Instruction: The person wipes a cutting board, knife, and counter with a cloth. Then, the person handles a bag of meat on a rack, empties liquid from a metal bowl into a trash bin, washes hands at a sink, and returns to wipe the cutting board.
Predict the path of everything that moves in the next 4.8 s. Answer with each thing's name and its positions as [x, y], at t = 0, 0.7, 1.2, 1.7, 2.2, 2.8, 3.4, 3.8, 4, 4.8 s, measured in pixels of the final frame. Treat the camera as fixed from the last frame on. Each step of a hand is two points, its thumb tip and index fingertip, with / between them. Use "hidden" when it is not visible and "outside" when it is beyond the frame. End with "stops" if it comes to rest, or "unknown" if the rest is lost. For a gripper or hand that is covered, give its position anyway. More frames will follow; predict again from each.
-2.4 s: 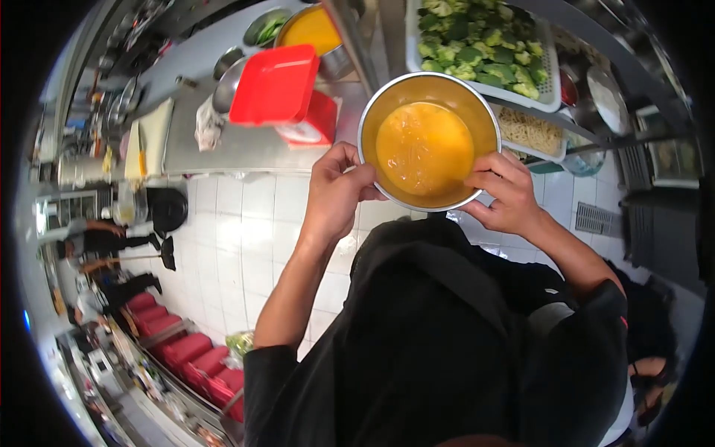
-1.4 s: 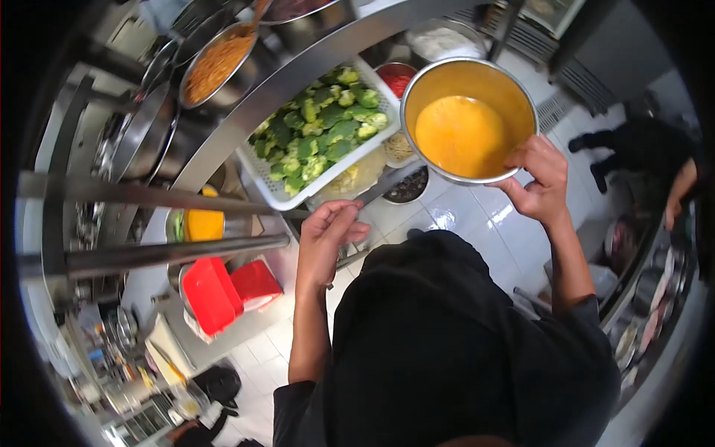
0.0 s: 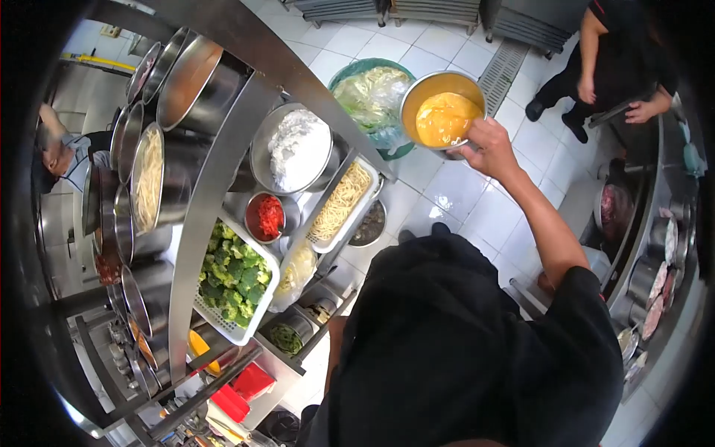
stainless steel pot: [444, 113] [382, 85] [365, 80] [342, 86] [349, 85] [408, 76] [579, 123] [658, 177] [685, 206] hidden
left hand: [349, 315]/[345, 320] [382, 301]/[380, 305] [430, 343]/[426, 349] [431, 345]/[425, 352] [433, 333]/[427, 340] [418, 278]/[410, 282] [416, 262]/[410, 263] [414, 273]/[409, 273] [416, 266]/[410, 265] [482, 314]/[475, 320]
right hand: [454, 148]/[460, 133] [390, 97]/[399, 91] [367, 81]/[373, 85] [360, 81]/[361, 91] [375, 80]/[370, 87] [416, 83]/[422, 80] [591, 119]/[595, 122] [675, 171]/[674, 178] [689, 195]/[688, 199] [580, 93]/[577, 89]

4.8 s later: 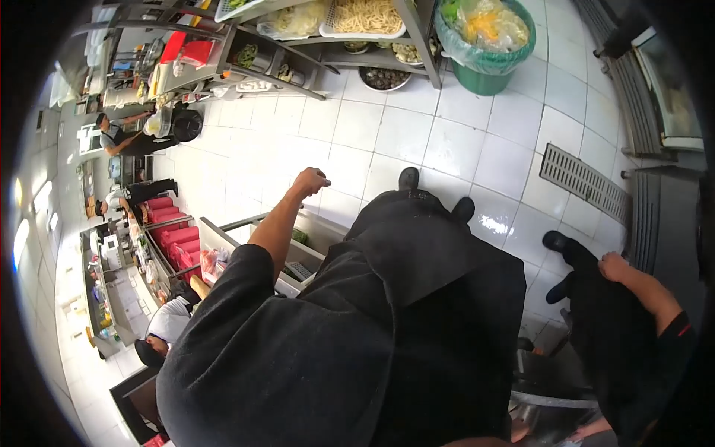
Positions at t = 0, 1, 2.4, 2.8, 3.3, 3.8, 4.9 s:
left hand: [329, 183]/[323, 181] [318, 180]/[314, 178] [228, 161]/[232, 163] [193, 164]/[197, 166] [203, 178]/[205, 183] [222, 194]/[224, 197] [147, 88]/[145, 86]
right hand: [600, 271]/[603, 268] [611, 281]/[614, 279] [324, 92]/[328, 88] [203, 113]/[205, 112] [201, 100]/[201, 98] [162, 113]/[162, 112] [158, 89]/[159, 81]

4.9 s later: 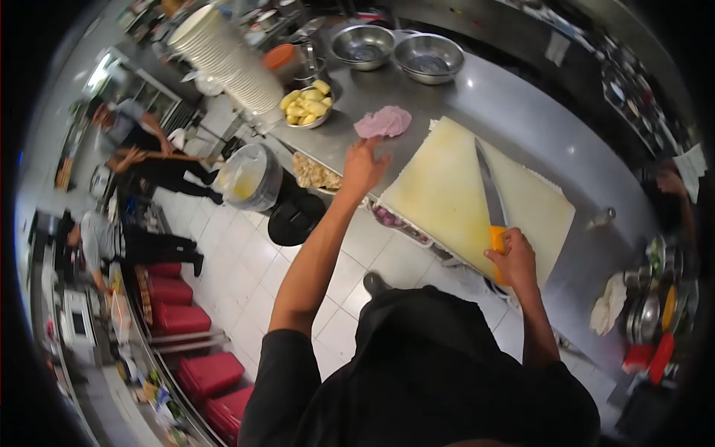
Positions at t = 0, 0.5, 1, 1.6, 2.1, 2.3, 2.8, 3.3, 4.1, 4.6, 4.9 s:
chef's knife with orange handle: [494, 210] [498, 224] [493, 313] [434, 259] [490, 291] [501, 294] [436, 231] [396, 227] [258, 186] [284, 211] [276, 189]
pink cloth: [383, 122] [394, 122] [358, 142] [353, 143] [352, 144] [352, 144] [352, 143] [297, 198] [214, 229] [215, 209] [233, 179]
left hand: [389, 154]/[378, 135] [390, 135]/[391, 119] [353, 153]/[352, 138] [347, 155]/[347, 141] [347, 155]/[347, 141] [347, 155]/[347, 141] [346, 156]/[347, 142] [287, 191]/[290, 183] [205, 227]/[212, 222] [207, 210]/[215, 202] [223, 184]/[236, 171]
right hand: [490, 252]/[507, 234] [489, 259]/[506, 245] [485, 324]/[500, 321] [427, 276]/[444, 266] [479, 302]/[495, 294] [490, 303]/[505, 298] [431, 250]/[448, 239] [399, 247]/[410, 229] [264, 199]/[262, 192] [291, 227]/[288, 218] [282, 227]/[280, 206]

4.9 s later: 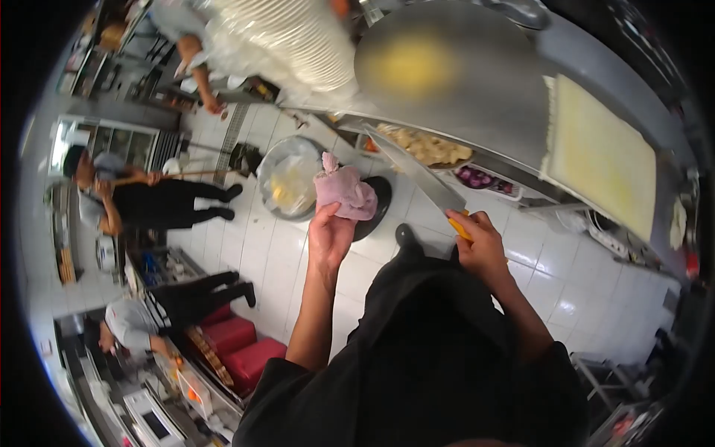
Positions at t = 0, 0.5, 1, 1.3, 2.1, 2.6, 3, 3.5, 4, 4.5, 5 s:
chef's knife with orange handle: [433, 188] [504, 185] [545, 173] [585, 205] [612, 216] [611, 169] [602, 163] stops
pink cloth: [344, 191] [534, 203] [530, 105] [510, 46] [526, 68] [495, 102] [609, 79] [695, 200] [660, 204] [655, 274] [675, 216]
left hand: [339, 204]/[341, 178] [526, 201]/[526, 188] [525, 112]/[526, 98] [509, 47]/[509, 41] [522, 73]/[524, 68] [485, 96]/[492, 87] [589, 52]/[577, 29] unknown
right hand: [461, 237]/[452, 211] [517, 248]/[514, 230] [548, 231]/[551, 198] [582, 260]/[589, 232] [584, 271]/[601, 252] [607, 206]/[609, 187] [644, 196]/[643, 188] [656, 274]/[657, 271] [627, 310]/[627, 309] [669, 275]/[672, 270] [675, 217]/[680, 208]

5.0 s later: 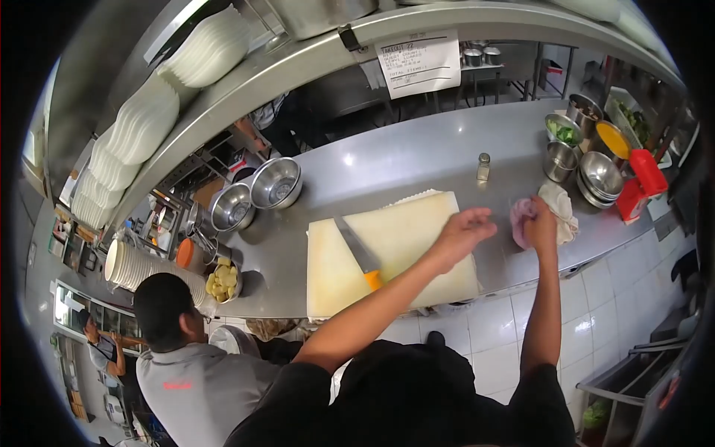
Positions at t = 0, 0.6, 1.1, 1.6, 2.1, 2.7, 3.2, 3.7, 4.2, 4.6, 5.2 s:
chef's knife with orange handle: [363, 259] [363, 259] [363, 259] [363, 259] [363, 259] [365, 260] [367, 264] [361, 291] [342, 295] [339, 328] [339, 308]
pink cloth: [522, 220] [495, 236] [496, 237] [496, 240] [497, 242] [502, 239] stops
white paper order ticket: [420, 65] [465, 96] outside hidden hidden hidden hidden hidden hidden hidden hidden
left hand: [493, 227]/[490, 212] [446, 128]/[442, 124] outside unknown
right hand: [526, 219]/[528, 201] [495, 240]/[494, 227] [495, 240]/[495, 225] unknown

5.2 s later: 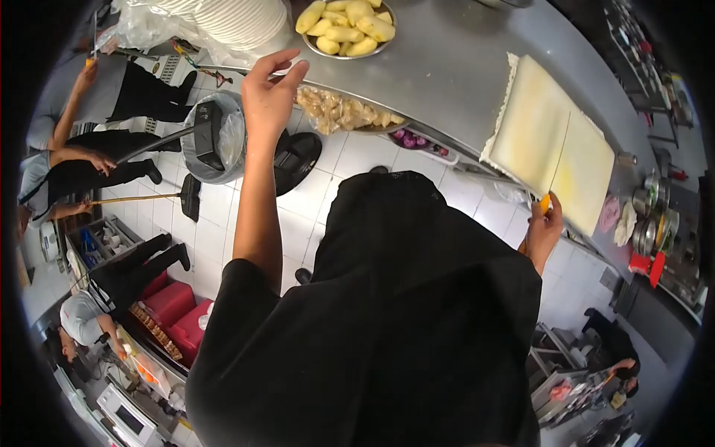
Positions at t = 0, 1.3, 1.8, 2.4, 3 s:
chef's knife with orange handle: [551, 188] [567, 298] [546, 331] [555, 332] [544, 355]
left hand: [305, 66]/[296, 54] [544, 199]/[542, 191] [567, 250]/[567, 244] [556, 251]/[555, 245] [552, 279]/[554, 275]
right hand: [537, 204]/[548, 193] [533, 302]/[547, 299] [525, 318]/[532, 322] [529, 324]/[538, 325] [518, 345]/[527, 348]

